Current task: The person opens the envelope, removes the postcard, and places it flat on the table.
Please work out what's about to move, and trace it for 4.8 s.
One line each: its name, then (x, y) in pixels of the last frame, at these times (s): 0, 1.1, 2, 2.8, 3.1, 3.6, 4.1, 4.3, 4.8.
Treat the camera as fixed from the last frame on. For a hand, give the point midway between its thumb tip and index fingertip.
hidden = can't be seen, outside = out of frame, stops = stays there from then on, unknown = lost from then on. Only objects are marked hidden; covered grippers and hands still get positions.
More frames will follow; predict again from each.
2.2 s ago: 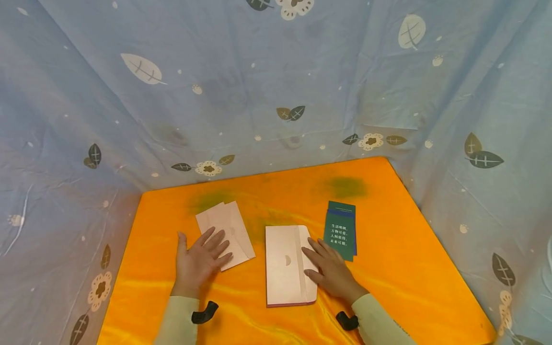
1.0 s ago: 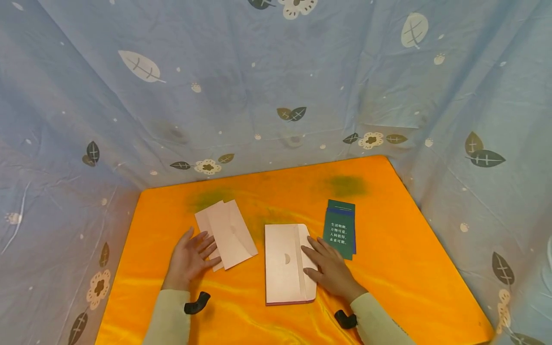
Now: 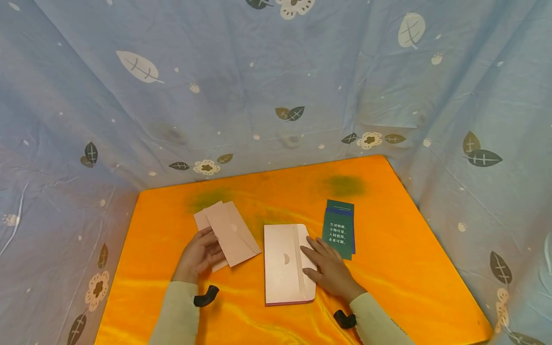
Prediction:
pale pink envelope: (233, 235) (231, 231) (244, 232) (271, 253) (279, 260) (283, 266) stops
left hand: (216, 231) (216, 232) (227, 233) (255, 249) (261, 256) (267, 262) (260, 259) (261, 257) (279, 272)

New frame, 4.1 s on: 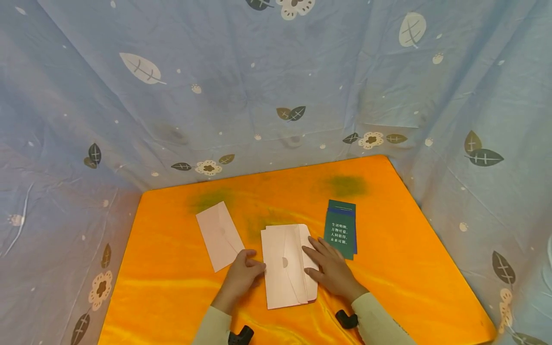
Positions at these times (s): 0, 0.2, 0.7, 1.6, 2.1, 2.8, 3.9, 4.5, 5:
left hand: (262, 260) (263, 257) (280, 272) (282, 279) unknown

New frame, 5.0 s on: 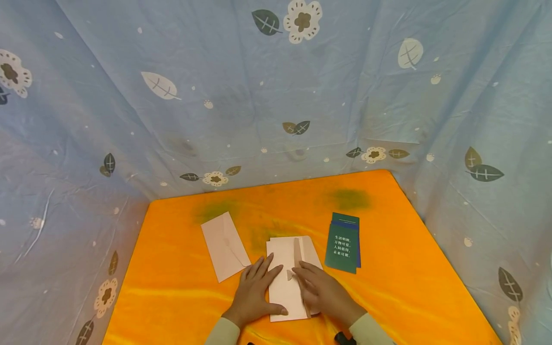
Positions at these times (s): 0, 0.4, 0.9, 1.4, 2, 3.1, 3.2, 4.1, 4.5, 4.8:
left hand: (286, 290) (286, 290) (286, 290) (286, 289) (286, 290) (295, 278) (296, 277) (296, 274) (297, 274) (301, 280)
right hand: (299, 281) (303, 281) (310, 278) (315, 277) stops

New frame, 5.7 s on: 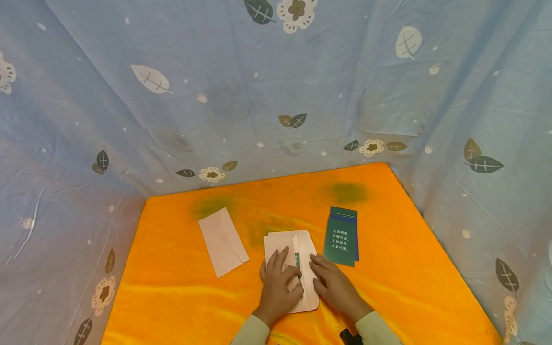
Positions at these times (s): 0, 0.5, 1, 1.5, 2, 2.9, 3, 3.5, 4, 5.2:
right hand: (313, 273) (308, 270) (317, 246) (320, 240) (316, 245) (308, 252) (306, 254) (299, 257) stops

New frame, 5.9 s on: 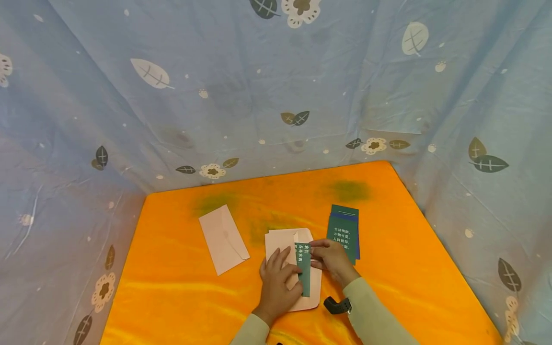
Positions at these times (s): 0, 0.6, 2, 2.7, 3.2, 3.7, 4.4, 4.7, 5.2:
green postcard with white text: (303, 265) (303, 266) (312, 253) (316, 250) (320, 246) (324, 245) (332, 243) (337, 243) (340, 242)
right hand: (312, 249) (310, 255) (328, 237) (334, 234) (339, 233) (343, 233) (352, 233) (357, 233) (360, 232)

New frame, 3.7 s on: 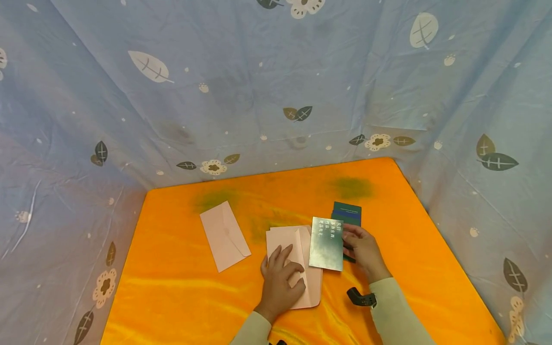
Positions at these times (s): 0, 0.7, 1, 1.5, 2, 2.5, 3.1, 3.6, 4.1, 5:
green postcard with white text: (326, 243) (335, 242) (339, 241) (343, 240) stops
right hand: (345, 231) (355, 231) (359, 231) (363, 230) (365, 229) (367, 230) (368, 231) (366, 231) (339, 238) (314, 264)

